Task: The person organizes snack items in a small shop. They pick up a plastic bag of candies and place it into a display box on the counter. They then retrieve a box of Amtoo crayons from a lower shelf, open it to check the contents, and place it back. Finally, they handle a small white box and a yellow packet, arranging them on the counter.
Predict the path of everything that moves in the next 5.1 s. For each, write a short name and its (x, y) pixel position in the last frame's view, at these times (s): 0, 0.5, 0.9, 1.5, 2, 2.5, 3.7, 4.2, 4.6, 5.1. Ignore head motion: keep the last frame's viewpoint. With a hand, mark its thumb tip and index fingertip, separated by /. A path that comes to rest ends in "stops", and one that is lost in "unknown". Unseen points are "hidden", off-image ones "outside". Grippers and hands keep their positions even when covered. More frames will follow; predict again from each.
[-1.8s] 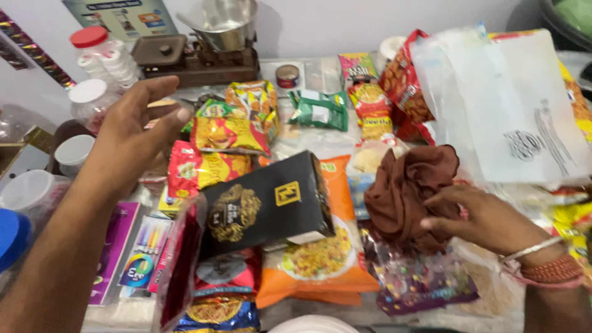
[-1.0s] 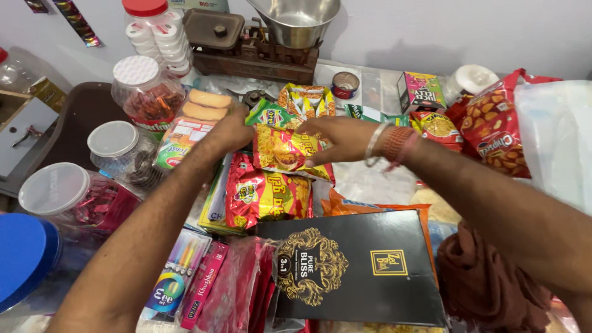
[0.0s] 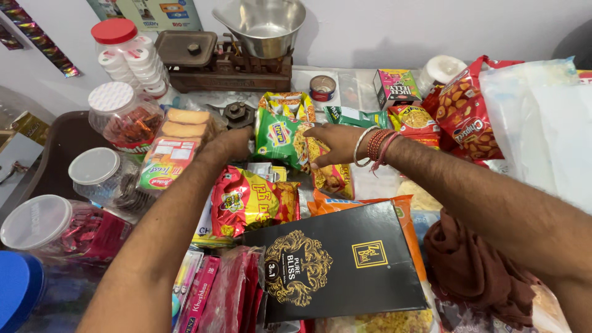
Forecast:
clear plastic bag of small spools: hidden (233, 145) (248, 91) (175, 272) hidden hidden hidden hidden hidden outside
yellow and red snack packet: (330, 171) (318, 167) (343, 162) (324, 185) (324, 185) (324, 185) hidden hidden hidden hidden
green snack packet: (280, 139) (268, 127) (320, 142) (263, 178) (263, 178) (263, 178) hidden hidden hidden hidden
left hand: (246, 151)/(253, 140) (236, 135)/(232, 128) (234, 62)/(210, 50) (108, 154)/(115, 163) unknown
right hand: (313, 169)/(305, 134) (320, 167)/(310, 130) (340, 182)/(331, 126) outside/(291, 266) outside unknown

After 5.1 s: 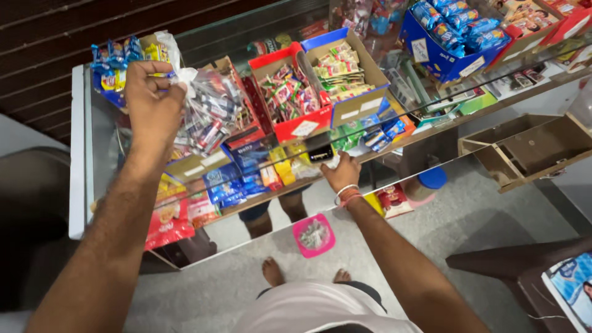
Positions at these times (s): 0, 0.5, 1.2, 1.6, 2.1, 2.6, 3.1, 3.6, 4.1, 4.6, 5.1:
clear plastic bag of small spools: (205, 113) (194, 92) (198, 95) (200, 93) (191, 107) (191, 107) (191, 107) (191, 107) (191, 107) (191, 107) hidden
small dark box with shiny top: (320, 152) hidden hidden (330, 145) (351, 164) (364, 166) (328, 148) (325, 150) stops
left hand: (182, 85)/(164, 66) (175, 74)/(165, 57) (172, 89)/(162, 71) (178, 92)/(165, 70) (238, 96)/(234, 72) (263, 105)/(261, 80) (241, 109)/(236, 85) (204, 120)/(201, 97) (299, 166)/(303, 146) (308, 223)/(304, 206) (246, 284)/(235, 269)
right hand: (322, 165)/(340, 151) (302, 142)/(317, 125) (310, 144)/(318, 136) (321, 166)/(346, 141) (342, 186)/(362, 156) (350, 190)/(370, 160) (323, 171)/(343, 145) (306, 139)/(314, 131) (350, 177)/(373, 161) (332, 201)/(342, 178) (266, 251)/(265, 226)

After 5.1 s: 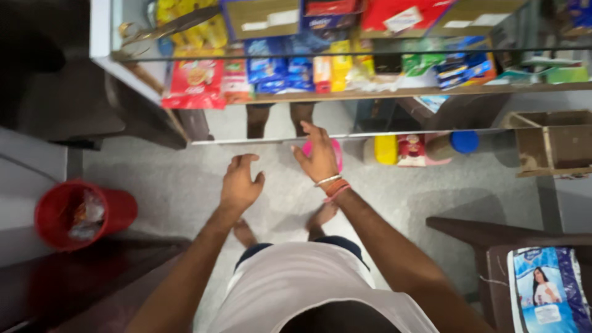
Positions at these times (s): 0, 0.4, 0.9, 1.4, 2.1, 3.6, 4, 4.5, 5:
left hand: (261, 173)/(255, 155) (210, 204)/(202, 189) (178, 237)/(169, 224) (182, 251)/(176, 238) (186, 239)/(174, 232) (213, 195)/(205, 187) (229, 205)/(221, 195) (224, 198)/(212, 190) (228, 191)/(216, 180)
right hand: (294, 149)/(304, 123) (232, 187)/(238, 163) (220, 212)/(218, 191) (237, 232)/(244, 213) (181, 233)/(176, 215) unknown

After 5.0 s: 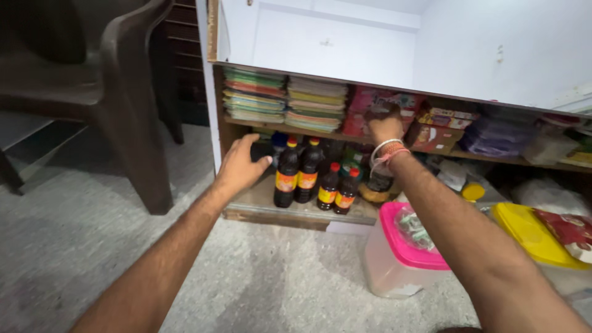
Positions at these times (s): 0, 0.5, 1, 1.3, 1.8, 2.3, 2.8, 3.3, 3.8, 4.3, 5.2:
pink Amtoo box: (379, 102) (379, 101) (379, 121) (342, 195) (297, 201) (286, 180) (283, 181) (268, 184) (229, 186) (241, 198) (348, 172)
red floral Amtoo box: (365, 127) (365, 127) (365, 127) (365, 127) (365, 127) (374, 122) (367, 130) (346, 182) (291, 290) (271, 296) (286, 283)
left hand: (268, 160)/(255, 135) (272, 166)/(260, 143) (293, 163)/(287, 158) (301, 151)/(328, 172) (263, 183)/(277, 184) (250, 169)/(262, 167) (250, 168)/(264, 166) (239, 168)/(253, 168) (197, 170)/(211, 169) (210, 180)/(224, 177) (312, 157)/(329, 161)
right hand: (365, 114)/(385, 103) (387, 113)/(405, 95) (396, 127)/(404, 116) (365, 186)/(375, 172) (358, 151)/(368, 132) (379, 139)/(387, 116) (379, 155)/(388, 131) (381, 207)/(392, 178) (317, 309)/(306, 279) (298, 326)/(292, 318) (388, 172)/(371, 179)

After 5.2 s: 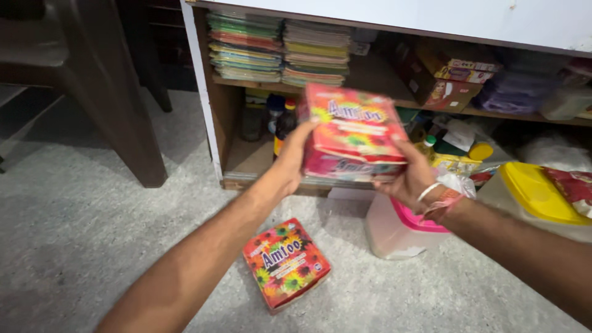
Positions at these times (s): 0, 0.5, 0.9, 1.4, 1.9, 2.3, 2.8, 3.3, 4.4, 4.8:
pink Amtoo box: (353, 132) (403, 82) (390, 79) (394, 90) (388, 86) (383, 82) (381, 91) hidden hidden hidden
red floral Amtoo box: (286, 263) (286, 263) (286, 263) (286, 263) (286, 263) (284, 252) (282, 257) (282, 247) (281, 242) (281, 242)
left hand: (313, 120)/(330, 125) (302, 152)/(297, 152) (269, 165)/(265, 168) (267, 200)/(259, 204) (256, 239)/(248, 243) (256, 245)/(245, 252) (257, 246)/(241, 249) (259, 248)/(250, 253) (247, 218)/(251, 221) (247, 219)/(250, 219)
right hand: (395, 135)/(375, 143) (440, 85)/(428, 89) (425, 78)/(428, 81) (394, 91)/(397, 90) (318, 177)/(323, 168) (367, 96)/(376, 93) (348, 127)/(353, 121) (297, 247)/(304, 244) (297, 175)/(298, 188) (292, 176)/(296, 184)

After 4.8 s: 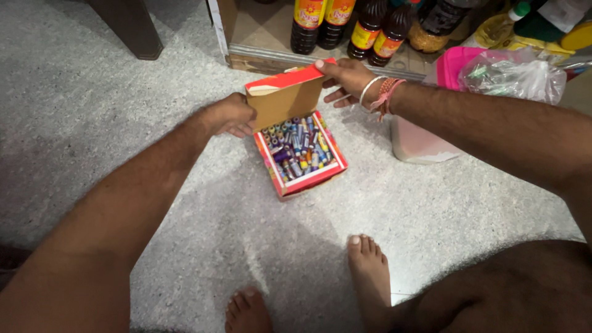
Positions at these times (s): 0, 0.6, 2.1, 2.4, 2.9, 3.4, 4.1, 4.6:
left hand: (256, 117)/(259, 116) (260, 113)/(257, 112) (259, 123)/(256, 122) (259, 122)/(255, 122) (258, 128)/(256, 123) (276, 139)/(275, 128) (281, 158)/(287, 146) (273, 161)/(273, 156)
right hand: (318, 62)/(321, 74) (318, 63)/(325, 75) (309, 161)/(292, 152) (313, 148)/(298, 141) (316, 146)/(298, 132) (317, 146)/(297, 121) (316, 150)/(293, 133) (322, 168)/(314, 163)

